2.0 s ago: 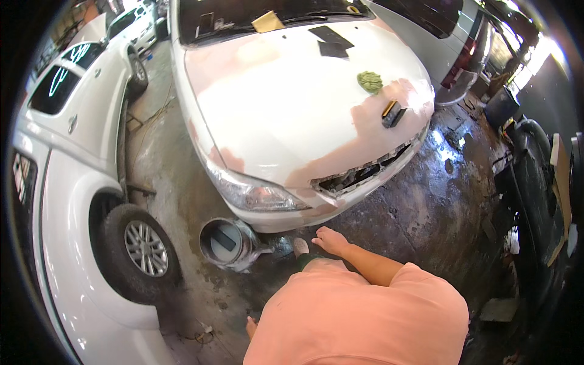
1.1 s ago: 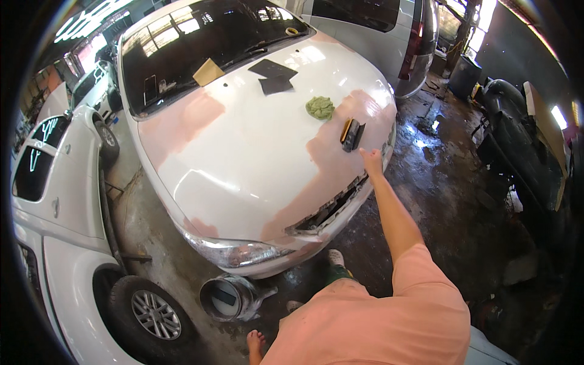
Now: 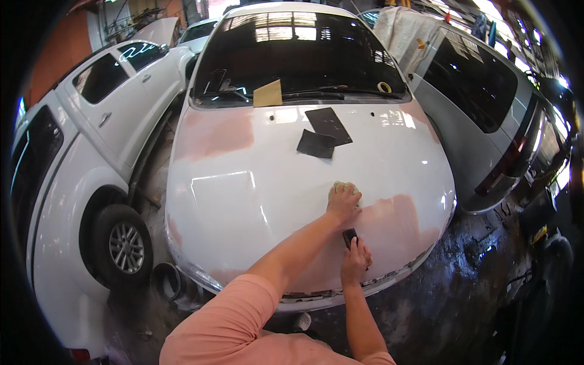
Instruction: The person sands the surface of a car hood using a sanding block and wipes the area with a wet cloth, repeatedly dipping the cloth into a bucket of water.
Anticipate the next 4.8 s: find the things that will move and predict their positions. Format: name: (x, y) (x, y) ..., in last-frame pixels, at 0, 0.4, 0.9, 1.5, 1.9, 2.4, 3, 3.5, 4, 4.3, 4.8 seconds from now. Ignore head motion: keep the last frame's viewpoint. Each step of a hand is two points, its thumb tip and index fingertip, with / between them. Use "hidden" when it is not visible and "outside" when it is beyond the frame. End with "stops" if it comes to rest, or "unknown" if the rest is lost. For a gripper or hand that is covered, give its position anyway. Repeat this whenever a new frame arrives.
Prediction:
green cloth: (342, 191) (259, 237) (170, 287) (170, 290) (171, 293) (249, 260) (373, 218) (370, 210) stops
black sanding block: (351, 241) (357, 239) (362, 233) (375, 232) (364, 235) (340, 235) (397, 220) (400, 240) (403, 248) (399, 203) (398, 219)
left hand: (358, 210)/(360, 195) (263, 242)/(261, 228) (164, 281)/(164, 280) (196, 302)/(194, 301) (171, 288)/(172, 284) (246, 250)/(248, 247) (372, 230)/(380, 213) (371, 218)/(377, 204) stops
right hand: (344, 252)/(354, 240) (356, 250)/(362, 239) (361, 237)/(374, 229) (371, 236)/(383, 229) (362, 241)/(372, 234) (334, 242)/(343, 231) (390, 228)/(395, 216) (394, 249)/(398, 237) (393, 253)/(399, 240) (392, 211)/(397, 198) (390, 228)/(396, 217)

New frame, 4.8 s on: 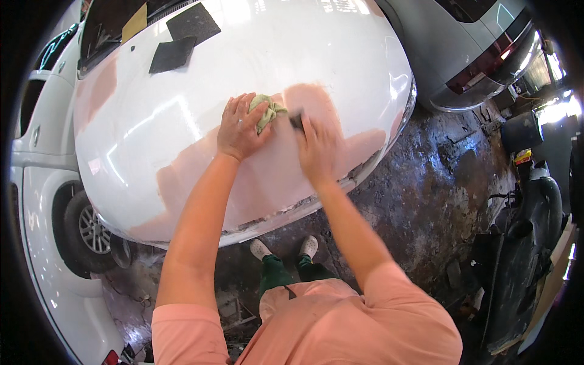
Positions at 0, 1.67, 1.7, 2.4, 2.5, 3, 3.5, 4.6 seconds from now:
green cloth: (264, 110) (296, 98) (296, 99) (285, 98) (300, 98) (293, 98) (292, 96) (288, 98)
black sanding block: (299, 122) (374, 126) (370, 127) (350, 138) (393, 136) (383, 142) (382, 139) (312, 196)
left hand: (265, 125)/(266, 103) (297, 108)/(300, 97) (297, 109)/(300, 98) (289, 106)/(293, 94) (301, 108)/(307, 96) (295, 106)/(300, 95) (296, 106)/(301, 94) (293, 107)/(293, 94)
right hand: (297, 135)/(305, 117) (354, 135)/(369, 129) (354, 137)/(368, 130) (343, 148)/(357, 139) (387, 137)/(399, 134) (377, 145)/(388, 142) (371, 144)/(383, 140) (301, 201)/(314, 189)

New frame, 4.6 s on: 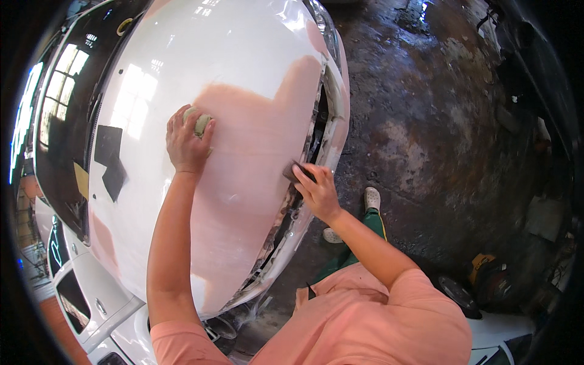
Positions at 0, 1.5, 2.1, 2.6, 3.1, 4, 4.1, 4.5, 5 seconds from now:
black sanding block: (297, 173) (285, 167) (234, 128) (290, 78) (291, 71) (296, 79) (285, 142) (309, 80) (310, 72)
left hand: (210, 122)/(201, 114) (207, 122)/(202, 112) (206, 118)/(202, 109) (204, 119)/(201, 110) (206, 119)/(201, 111) (205, 119)/(201, 111) (202, 123)/(197, 115) (207, 120)/(201, 111) (209, 110)/(204, 103)
right hand: (294, 185)/(290, 167) (289, 179)/(278, 165) (240, 142)/(226, 124) (292, 92)/(290, 76) (291, 83)/(295, 64) (295, 99)/(298, 81) (286, 155)/(287, 136) (306, 91)/(312, 76) (309, 81)/(314, 68)

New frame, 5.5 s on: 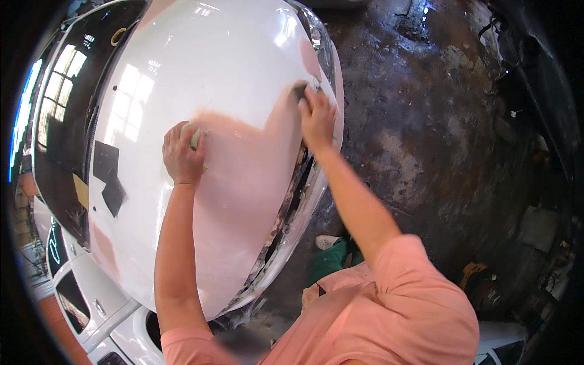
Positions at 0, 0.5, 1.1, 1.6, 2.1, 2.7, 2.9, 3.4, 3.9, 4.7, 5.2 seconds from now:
green cloth: (193, 137) (195, 137) (194, 145) (193, 142) (193, 143) (193, 134) (193, 137) (193, 136) (196, 135) (176, 192) (178, 183)
black sanding block: (302, 93) (274, 99) (253, 152) (269, 118) (272, 129) (297, 96) (283, 149) (283, 153) (279, 193) (197, 148) (185, 144)
left hand: (200, 134)/(196, 130) (200, 133)/(196, 129) (199, 144)/(195, 136) (199, 141)/(195, 134) (198, 141)/(194, 133) (198, 132)/(194, 125) (197, 135)/(192, 127) (198, 135)/(193, 127) (198, 134)/(195, 126) (180, 190)/(173, 182) (184, 183)/(174, 176)
right hand: (300, 105)/(307, 90) (280, 111)/(276, 98) (263, 157)/(256, 151) (279, 130)/(271, 115) (280, 142)/(275, 129) (294, 113)/(298, 98) (283, 162)/(287, 146) (283, 164)/(285, 150) (280, 202)/(274, 190) (213, 159)/(194, 147) (200, 151)/(187, 138)

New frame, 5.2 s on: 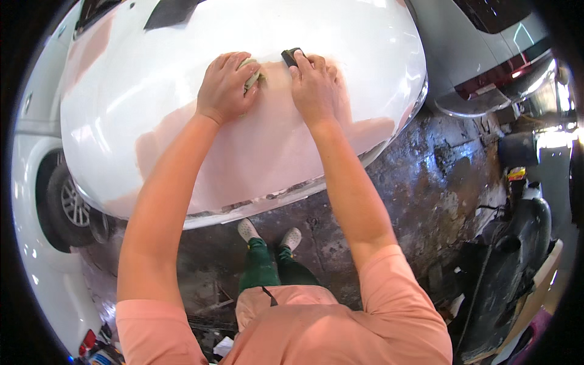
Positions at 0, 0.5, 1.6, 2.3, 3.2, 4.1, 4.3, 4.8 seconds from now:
green cloth: (250, 75) (255, 73) (253, 73) (251, 75) (249, 79) (216, 95) (253, 82) (265, 54)
black sanding block: (294, 60) (291, 59) (315, 137) (314, 147) (348, 146) (313, 127) (315, 123) (315, 115)
left hand: (253, 80)/(256, 66) (258, 81)/(259, 66) (255, 82)/(256, 68) (252, 83)/(254, 68) (263, 86)/(257, 61) (327, 120)/(317, 104) (326, 118)/(311, 103) (327, 95)/(311, 84)
right hand: (296, 78)/(300, 60) (293, 75)/(298, 56) (308, 153)/(317, 137) (308, 157)/(317, 141) (342, 152)/(358, 139) (231, 119)/(208, 103) (273, 87)/(262, 72) (273, 50)/(274, 39)

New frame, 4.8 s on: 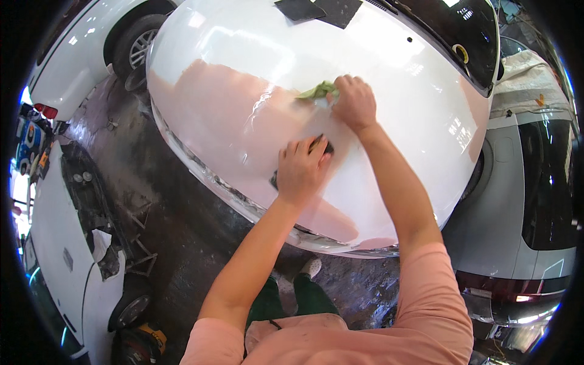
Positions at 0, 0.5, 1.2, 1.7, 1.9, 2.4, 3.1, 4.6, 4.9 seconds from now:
green cloth: (320, 92) (374, 98) (358, 89) (358, 89) (367, 104) (406, 138) stops
black sanding block: (303, 162) (310, 133) (304, 176) (308, 138) (303, 180) (299, 180) (301, 172) (300, 138) (303, 150)
left hand: (327, 159)/(324, 140) (334, 129)/(334, 111) (322, 169)/(320, 152) (331, 129)/(329, 109) (319, 174)/(318, 157) (321, 171)/(321, 156) (323, 174)/(323, 158) (324, 139)/(324, 120) (330, 143)/(331, 125)
right hand: (329, 95)/(337, 88) (368, 113)/(383, 90) (355, 93)/(360, 85) (356, 92)/(359, 83) (365, 106)/(368, 97) (399, 143)/(411, 128) stops

